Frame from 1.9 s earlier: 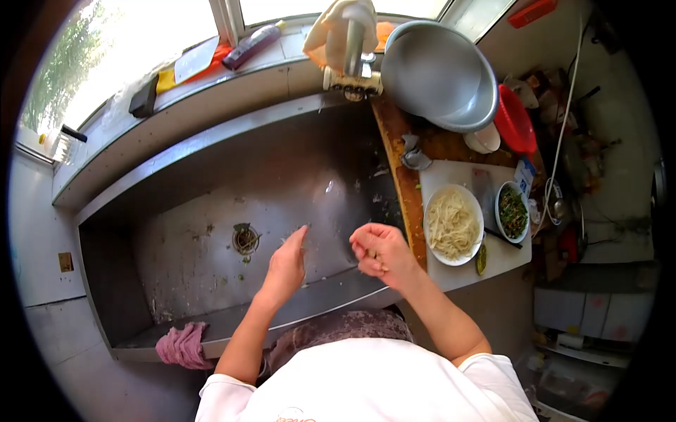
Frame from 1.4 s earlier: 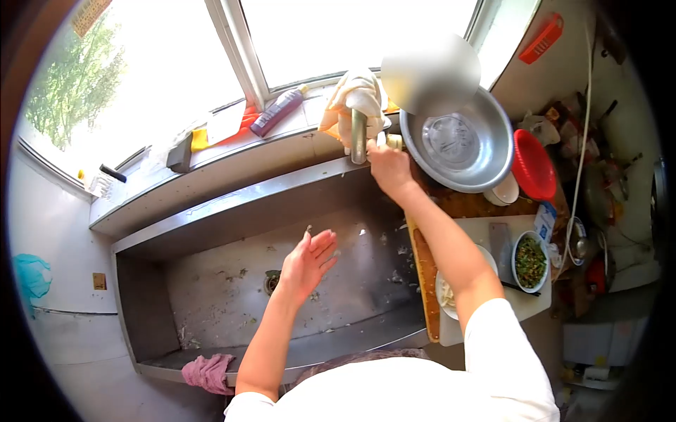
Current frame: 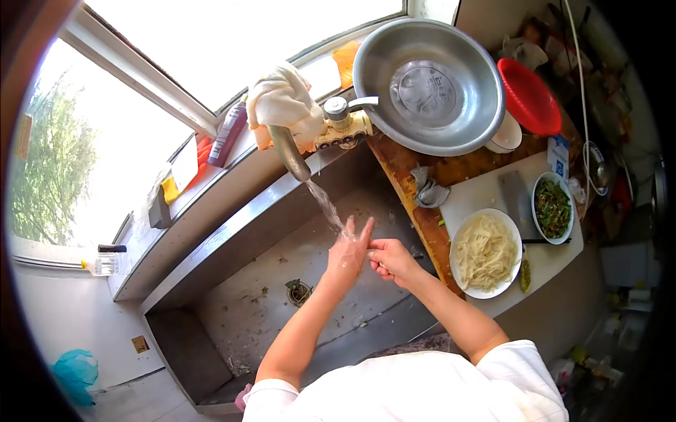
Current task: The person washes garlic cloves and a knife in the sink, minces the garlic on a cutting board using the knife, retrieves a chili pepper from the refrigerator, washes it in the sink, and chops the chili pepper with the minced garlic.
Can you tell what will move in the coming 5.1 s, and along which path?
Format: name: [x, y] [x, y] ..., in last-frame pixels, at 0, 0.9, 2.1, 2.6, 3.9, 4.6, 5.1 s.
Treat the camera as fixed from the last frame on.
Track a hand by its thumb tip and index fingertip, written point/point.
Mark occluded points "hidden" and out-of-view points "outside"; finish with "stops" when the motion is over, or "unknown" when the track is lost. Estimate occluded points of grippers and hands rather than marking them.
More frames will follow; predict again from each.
metal faucet lever: [357, 103] [357, 103] [357, 103] [357, 103] [358, 100] [345, 112] [345, 112]
left hand: [361, 239]/[368, 215] [349, 246]/[361, 244] [357, 241]/[363, 244] [361, 247]/[368, 245] [357, 259]/[361, 262] [368, 283]/[372, 294] [350, 296]/[350, 301]
right hand: [368, 254]/[360, 250] [364, 243]/[360, 242] [365, 239]/[357, 240] [375, 238]/[365, 242] [354, 131]/[349, 108] [342, 182]/[347, 163] [407, 328]/[400, 319]

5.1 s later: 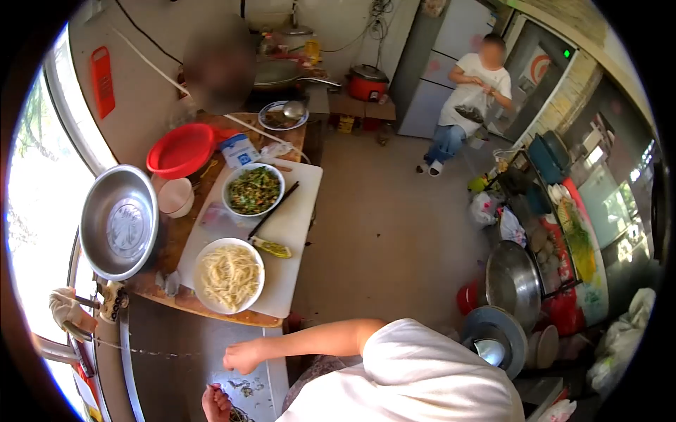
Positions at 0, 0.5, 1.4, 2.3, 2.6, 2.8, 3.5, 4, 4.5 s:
white bowl of pale shredded vegetables: [229, 275] [229, 275] [225, 273] [193, 260] stops
bowl of chopped greens: [254, 190] [254, 190] [254, 190] [250, 189] [247, 187] [241, 178] stops
pair of black chopsticks: [274, 210] [274, 210] [274, 210] [274, 210] [274, 210] [274, 210] [279, 204] [281, 162] [281, 168]
left hand: [216, 386]/[222, 388] [225, 384]/[223, 383] [225, 306]/[231, 311] [191, 295]/[199, 297] [242, 265]/[252, 269] [261, 250]/[271, 259] [273, 238]/[272, 261] [273, 233]/[280, 244] [216, 274]/[220, 276]
right hand: [242, 368]/[233, 368] [282, 332]/[276, 332] [258, 266]/[253, 263] [279, 184]/[274, 183] [274, 176]/[266, 176] [267, 168]/[258, 168] [307, 188]/[302, 187] [300, 170]/[298, 168] [284, 222]/[267, 214]

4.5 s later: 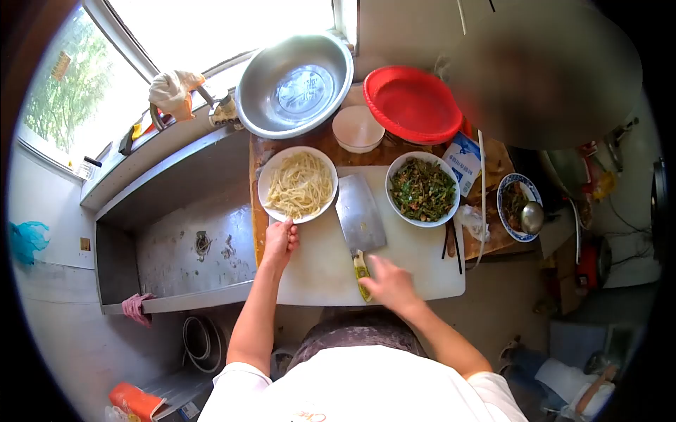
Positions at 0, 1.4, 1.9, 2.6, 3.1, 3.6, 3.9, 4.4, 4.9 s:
cleaver with yellow-green handle: [360, 215] [316, 240] [355, 256] [284, 251] [408, 259] [357, 232] [301, 226] [420, 277] [349, 244]
white cutting board: [368, 237] [368, 237] [368, 237] [368, 237] [368, 237] [344, 248] [348, 251] [342, 249] [340, 248]
left hand: [290, 218]/[289, 224] [230, 306]/[235, 305] [226, 302]/[231, 300] [276, 314]/[283, 316] [304, 299]/[307, 308] [288, 294]/[293, 301] [290, 294]/[295, 301] [283, 295]/[296, 301] [266, 310]/[276, 317]
right hand: [372, 277]/[377, 253] [357, 267]/[321, 262] [401, 296]/[365, 285] [332, 277]/[296, 269] [447, 296]/[419, 280] [400, 263]/[367, 250] [337, 253]/[304, 241] [459, 309]/[428, 299] [383, 281]/[345, 264]

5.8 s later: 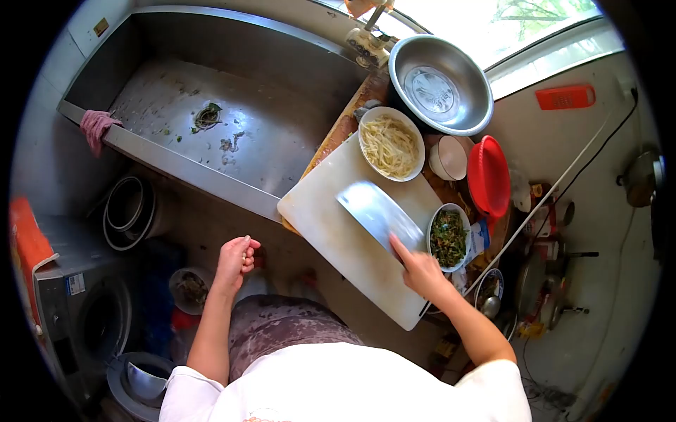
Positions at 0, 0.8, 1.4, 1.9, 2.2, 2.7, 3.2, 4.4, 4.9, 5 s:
peeled garlic cloves: hidden [220, 237] hidden hidden hidden hidden hidden hidden [301, 82] hidden
metal faucet lever: hidden hidden [376, 13] [386, 30] [386, 25] [399, 46] stops
cleaver with yellow-green handle: [381, 218] [346, 195] [281, 129] [290, 75] [287, 57] [302, 58] [301, 62] [296, 66] [319, 76] [322, 77]
left hand: [248, 236]/[255, 246] [224, 216]/[231, 225] [287, 141]/[282, 154] [295, 84]/[292, 92] [293, 63]/[287, 71] [283, 69]/[287, 67] [262, 98]/[269, 78] [308, 64]/[300, 73] [304, 69]/[312, 72] [304, 71]/[304, 76]
right hand: [409, 264]/[393, 234] [383, 251]/[364, 219] [335, 151]/[333, 137] [379, 32]/[376, 34] [383, 22]/[384, 20] [321, 73]/[321, 66] [328, 84]/[323, 64] [292, 93]/[296, 94] [303, 101]/[306, 103] [312, 103]/[313, 104]

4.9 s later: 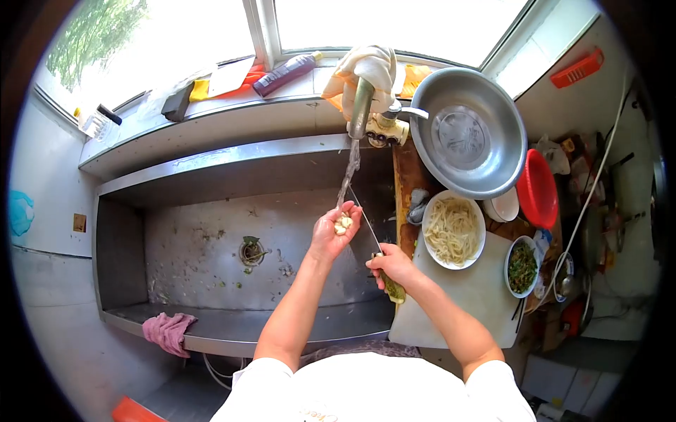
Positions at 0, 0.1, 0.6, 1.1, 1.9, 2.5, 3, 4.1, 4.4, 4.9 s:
metal faucet lever: [412, 112] [412, 112] [412, 112] [405, 115] [390, 110] stops
cleaver with yellow-green handle: [365, 223] [368, 219] [337, 217] [347, 246] [378, 269] [474, 323] [491, 327] [480, 320] [481, 325] [480, 325]
left hand: [336, 205]/[347, 206] [337, 207]/[343, 215] [342, 214]/[337, 232] [342, 245]/[333, 259] [296, 272]/[286, 286] [411, 298]/[403, 300] [460, 310]/[463, 302] [459, 319]/[462, 317] stops
right hand: [370, 264]/[373, 262] [378, 259]/[379, 257] [368, 258]/[370, 246] [413, 122]/[415, 119] [381, 310]/[380, 306] [481, 356]/[478, 341] [494, 360]/[495, 357] [485, 350]/[490, 333] [491, 355]/[492, 340] [492, 351]/[493, 343]

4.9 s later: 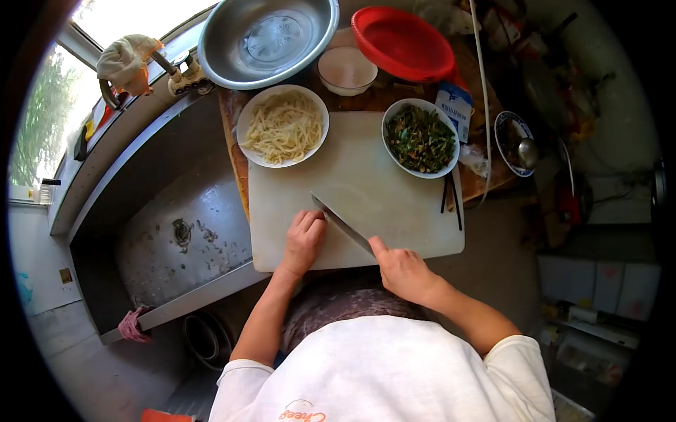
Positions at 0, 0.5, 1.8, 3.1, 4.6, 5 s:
cleaver with yellow-green handle: [344, 226] [346, 226] [340, 231] [336, 231] [325, 230] [325, 231]
left hand: [323, 225]/[323, 224] [322, 225]/[323, 224] [316, 230]/[318, 227] [313, 233]/[312, 232] [302, 237]/[301, 233] [306, 233]/[305, 232]
right hand: [390, 261]/[381, 249] [390, 261]/[380, 245] [386, 262]/[376, 248] [383, 264]/[369, 244] stops

